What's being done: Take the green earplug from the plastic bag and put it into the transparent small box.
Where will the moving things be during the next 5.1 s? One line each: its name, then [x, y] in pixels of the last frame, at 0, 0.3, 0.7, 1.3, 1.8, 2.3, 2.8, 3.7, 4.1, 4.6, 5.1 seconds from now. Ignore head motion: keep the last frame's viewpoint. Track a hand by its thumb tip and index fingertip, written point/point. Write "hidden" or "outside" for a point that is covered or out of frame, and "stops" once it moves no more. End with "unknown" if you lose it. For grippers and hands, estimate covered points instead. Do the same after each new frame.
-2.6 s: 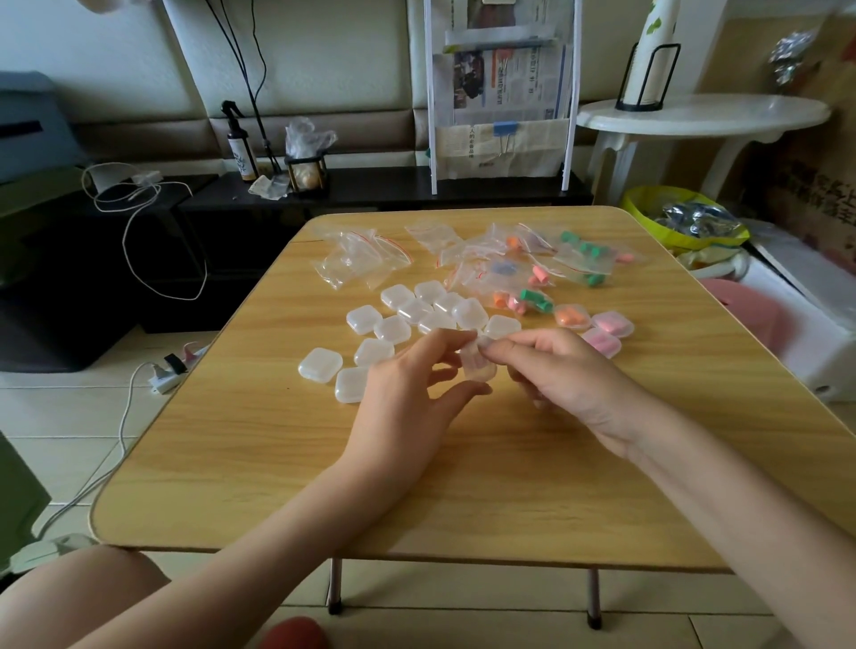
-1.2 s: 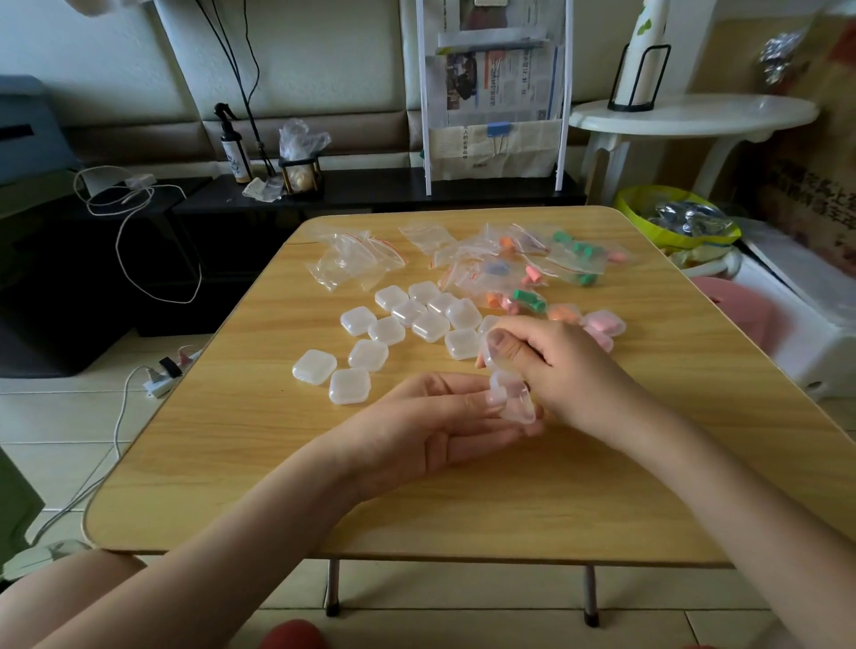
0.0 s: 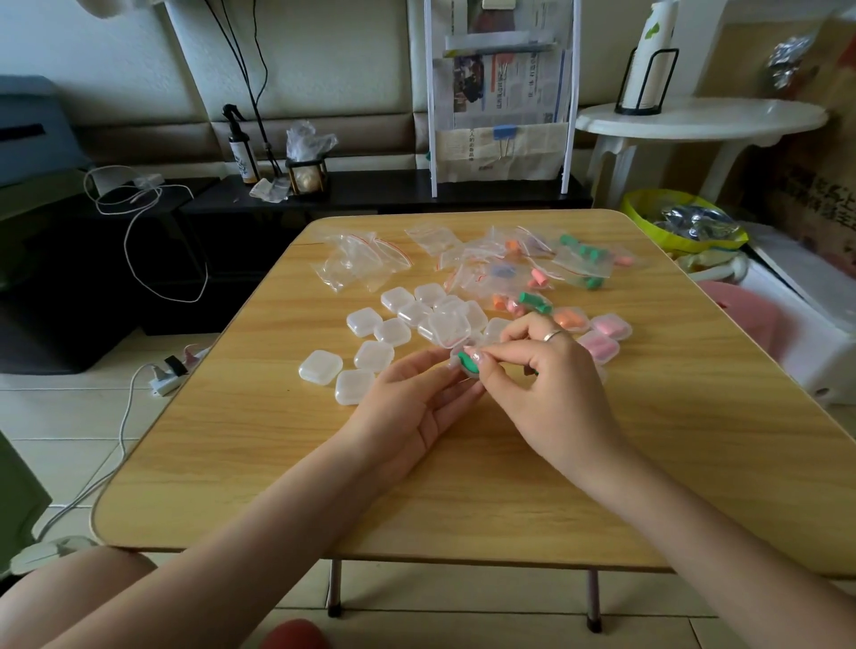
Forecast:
small transparent box: [461, 351] [453, 354] [457, 353] [462, 353] [461, 351] [475, 354] [489, 349] [548, 367] [548, 368] [548, 368] hidden
small transparent box: [469, 346] [469, 346] [469, 346] [469, 346] [469, 346] [469, 346] [469, 346] [469, 346] [469, 346] [469, 380] [487, 395]
green earplug: [467, 363] [455, 370] [460, 375] [464, 373] [463, 366] [471, 372] [481, 350] [540, 365] [543, 368] [543, 368] hidden
green earplug: hidden [520, 380] [516, 340] [480, 348] [467, 351] [482, 370] [495, 347] [553, 365] [554, 369] [554, 369] hidden
clear zip bag for green earplugs: [531, 301] [531, 301] [531, 301] [531, 301] [531, 301] [531, 301] [531, 301] [531, 301] [524, 294] [517, 287] [491, 363]
pair of green earplugs: [536, 302] [536, 302] [536, 302] [536, 302] [536, 302] [536, 302] [536, 302] [536, 302] [536, 294] [535, 285] [529, 373]
left hand: [461, 360]/[481, 346] [454, 353]/[466, 354] [458, 352]/[448, 348] [463, 358]/[459, 353] [462, 353]/[461, 348] [471, 355]/[475, 354] [457, 341]/[485, 351] [473, 371]/[483, 364] [437, 352]/[456, 343] [482, 380]/[488, 364] [468, 345]/[479, 362]
right hand: [475, 347]/[466, 349] [509, 356]/[477, 329] [474, 343]/[503, 332] [484, 354]/[484, 325] [480, 351]/[475, 350] [469, 345]/[484, 281] [482, 360]/[477, 330] [532, 387]/[514, 344] [516, 331]/[502, 296] [542, 282]/[535, 266] [535, 385]/[518, 371]

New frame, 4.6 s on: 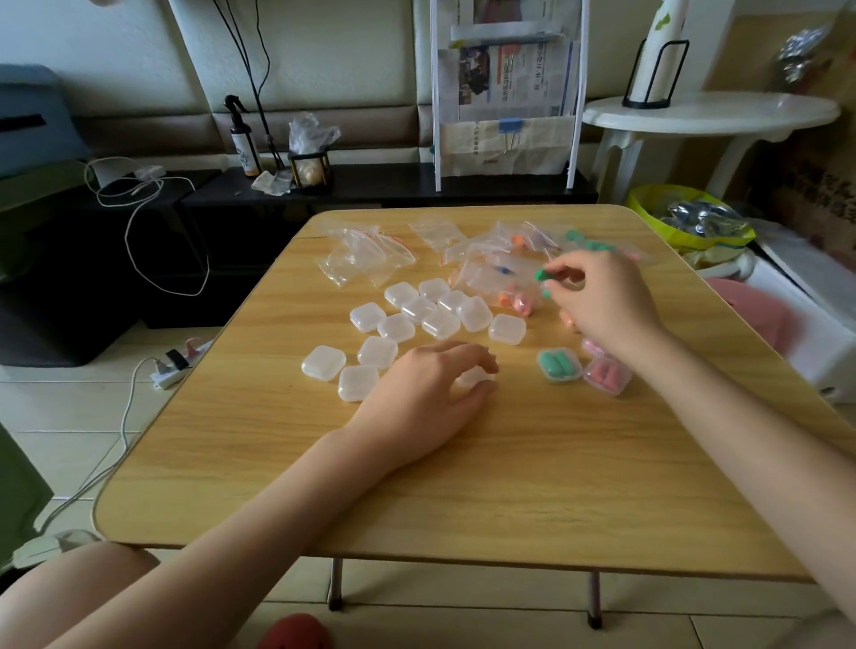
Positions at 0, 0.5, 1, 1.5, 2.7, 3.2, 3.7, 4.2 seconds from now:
small transparent box: [475, 379] [497, 390] stops
clear zip bag for green earplugs: [524, 284] [499, 362] [487, 377] [494, 370] [506, 403] [504, 399] [492, 374] [519, 375]
pair of green earplugs: [544, 282] [541, 374] [507, 408] hidden hidden hidden [505, 384] hidden
left hand: [488, 378]/[494, 362] [475, 343]/[486, 360] [496, 363]/[491, 369] [500, 375]/[493, 383] [511, 373]/[491, 405] [487, 364]/[463, 395] [481, 343]/[445, 371] [518, 375]/[496, 389]
right hand: [549, 279]/[542, 262] [542, 384]/[525, 369] [507, 401]/[491, 382] [465, 404]/[507, 374] [509, 375]/[497, 352] [519, 375]/[494, 369] [510, 372]/[498, 377] [509, 386]/[485, 396]

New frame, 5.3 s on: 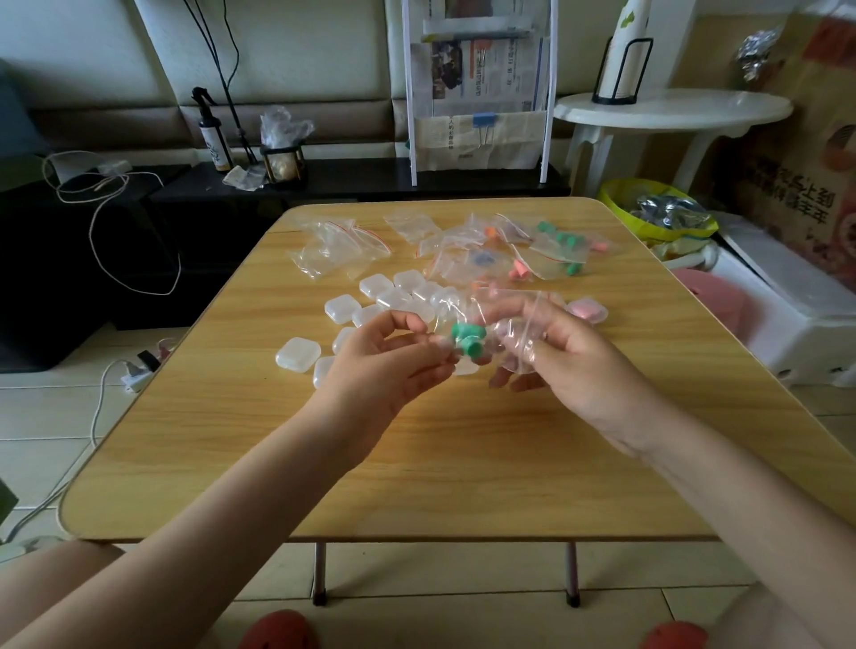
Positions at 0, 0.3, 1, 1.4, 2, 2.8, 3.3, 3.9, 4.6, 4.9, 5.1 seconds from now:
clear zip bag for green earplugs: [490, 329] [490, 340] [493, 340] [494, 341] [485, 340] [469, 328] [379, 250] stops
pair of green earplugs: [468, 339] [464, 338] [472, 342] [479, 337] [479, 342] [506, 324] [534, 318] [522, 326] [474, 351] [471, 353] [469, 335]
left hand: [451, 344]/[427, 329] [470, 366]/[443, 349] [465, 366]/[445, 349] [461, 359]/[449, 351] [451, 351]/[440, 325] [415, 331]/[434, 306] [358, 260]/[355, 236] [295, 280]/[326, 256] [466, 360]/[476, 338] [477, 366]/[463, 353] [472, 348]/[447, 342]
right hand: [494, 332]/[470, 314] [474, 361]/[460, 306] [469, 362]/[468, 331] [474, 357]/[465, 317] [480, 360]/[456, 313] [497, 334]/[494, 297] [529, 325]/[521, 306] [512, 335]/[499, 312] [484, 345]/[452, 340] [485, 353]/[471, 348] [482, 360]/[470, 343]

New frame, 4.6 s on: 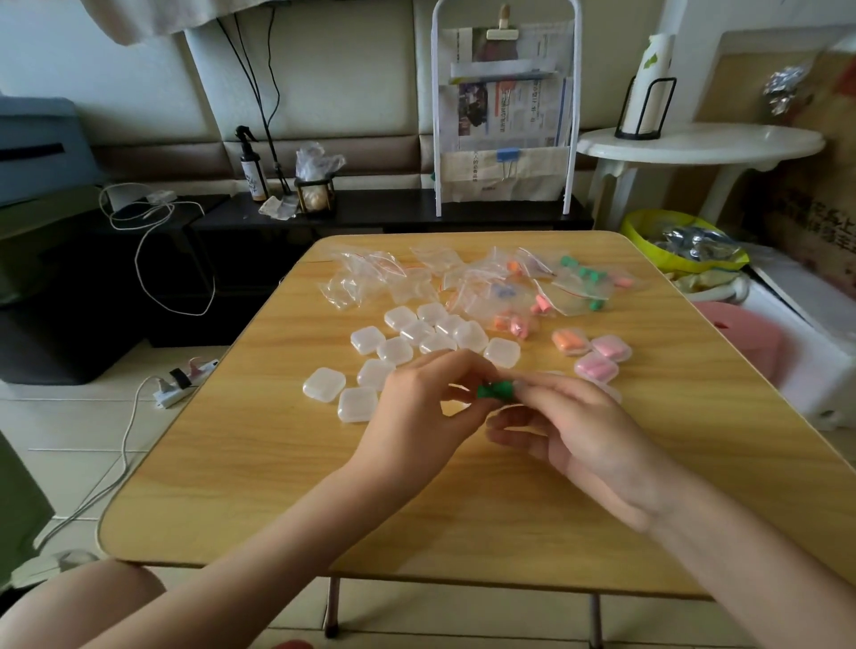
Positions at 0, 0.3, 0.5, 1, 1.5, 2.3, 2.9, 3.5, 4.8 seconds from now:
pair of green earplugs: [496, 389] [493, 392] [491, 374] [502, 380] [545, 353] [542, 405] [552, 395] [561, 387] [500, 396]
left hand: [488, 398]/[498, 377] [499, 404]/[485, 391] [494, 387]/[470, 380] [489, 380]/[487, 387] [492, 415]/[497, 372] [502, 389]/[488, 373] [494, 390]/[494, 357] [499, 407]/[501, 377] [487, 400]/[504, 383]
right hand: [506, 384]/[475, 378] [507, 393]/[493, 386] [504, 400]/[492, 382] [504, 389]/[510, 374] [534, 359]/[542, 343] [502, 391]/[488, 390] [521, 379]/[505, 395] [547, 373]/[513, 355] [520, 407]/[495, 379]

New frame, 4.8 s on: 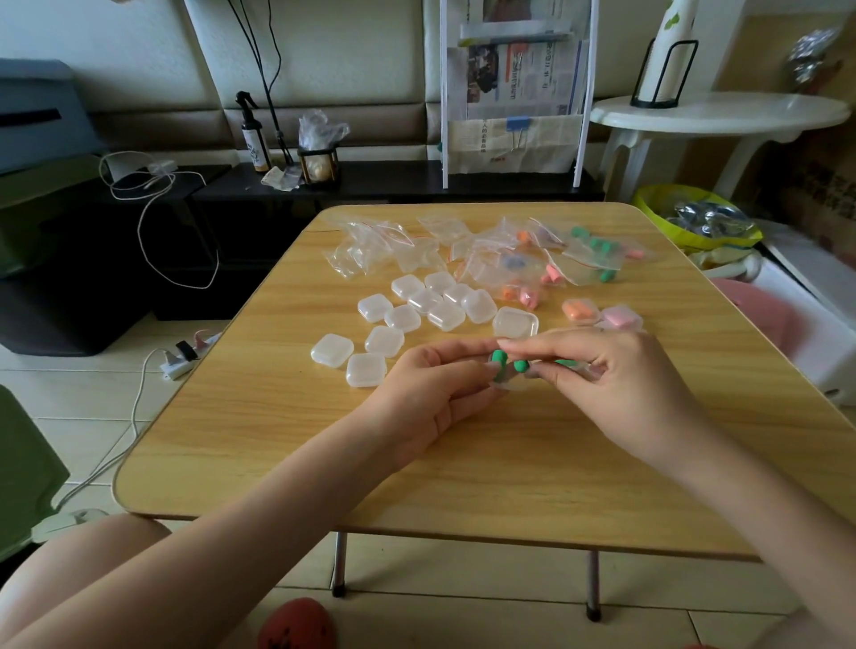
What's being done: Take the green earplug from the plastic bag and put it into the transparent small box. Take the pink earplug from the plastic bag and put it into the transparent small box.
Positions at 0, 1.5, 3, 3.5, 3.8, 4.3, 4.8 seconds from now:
small transparent box: [510, 361] [514, 365] [561, 315] stops
small transparent box: [512, 322] [512, 322] [512, 322] [511, 319] [482, 349] [486, 385] [486, 385]
pair of green earplugs: [510, 361] [515, 364] [563, 322] stops
clear zip bag for pink earplugs: [519, 290] [519, 290] [519, 290] [514, 279] [504, 256] [471, 315] [464, 324]
left hand: [497, 366]/[514, 348] [489, 360]/[507, 356] [490, 349]/[518, 304] [514, 354]/[515, 301] [503, 323]/[496, 336] [471, 323]/[470, 319] [471, 311]/[455, 327]
right hand: [530, 372]/[506, 343] [523, 369]/[497, 349] [576, 301]/[551, 282] [517, 277]/[502, 264] [518, 267]/[513, 264] [499, 328]/[490, 314] [459, 328]/[454, 322]

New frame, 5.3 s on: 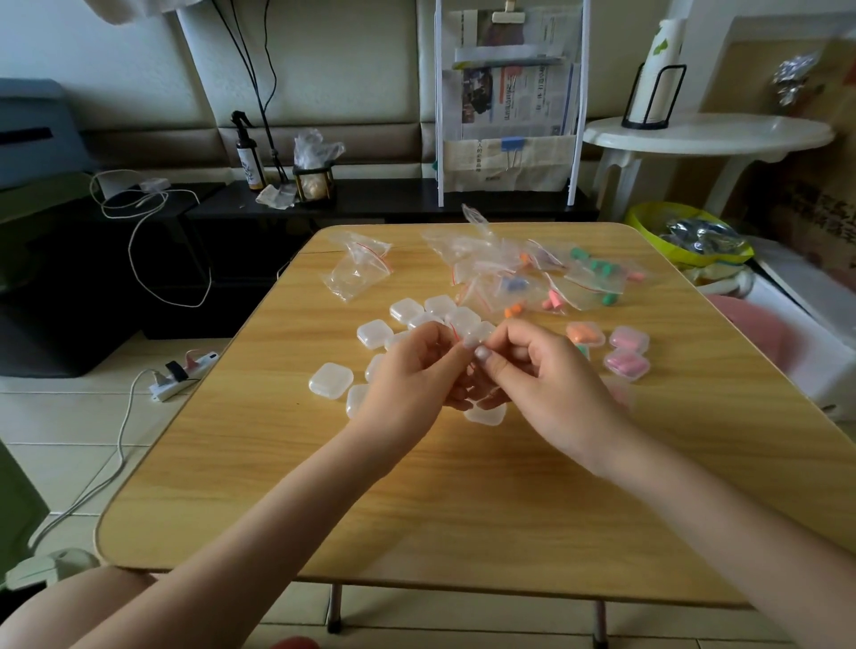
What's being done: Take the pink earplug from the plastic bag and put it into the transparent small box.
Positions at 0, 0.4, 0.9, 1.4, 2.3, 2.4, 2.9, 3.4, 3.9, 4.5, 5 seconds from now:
clear zip bag for pink earplugs: [473, 368] [477, 374] [480, 379] [480, 379] [480, 360] [474, 355] [470, 334] [486, 314] [486, 335] [488, 331] [487, 339]
pair of pink earplugs: hidden hidden hidden hidden hidden hidden hidden [447, 313] [463, 327] [467, 340] [472, 343]
left hand: [472, 339]/[469, 362] [469, 338]/[462, 383] [473, 338]/[462, 386] [469, 339]/[462, 387] [462, 339]/[443, 380] [457, 336]/[440, 381] [493, 347]/[465, 390] [442, 316]/[444, 314] [457, 344]/[434, 321] [453, 340]/[420, 322] [454, 340]/[438, 329]
right hand: [475, 350]/[478, 366] [477, 348]/[490, 380] [483, 349]/[501, 384] [479, 346]/[498, 380] [497, 337]/[508, 345] [478, 357]/[486, 345] [469, 361]/[458, 390] [493, 335]/[451, 294] [467, 358]/[451, 298] [484, 339]/[460, 329] [460, 359]/[459, 341]

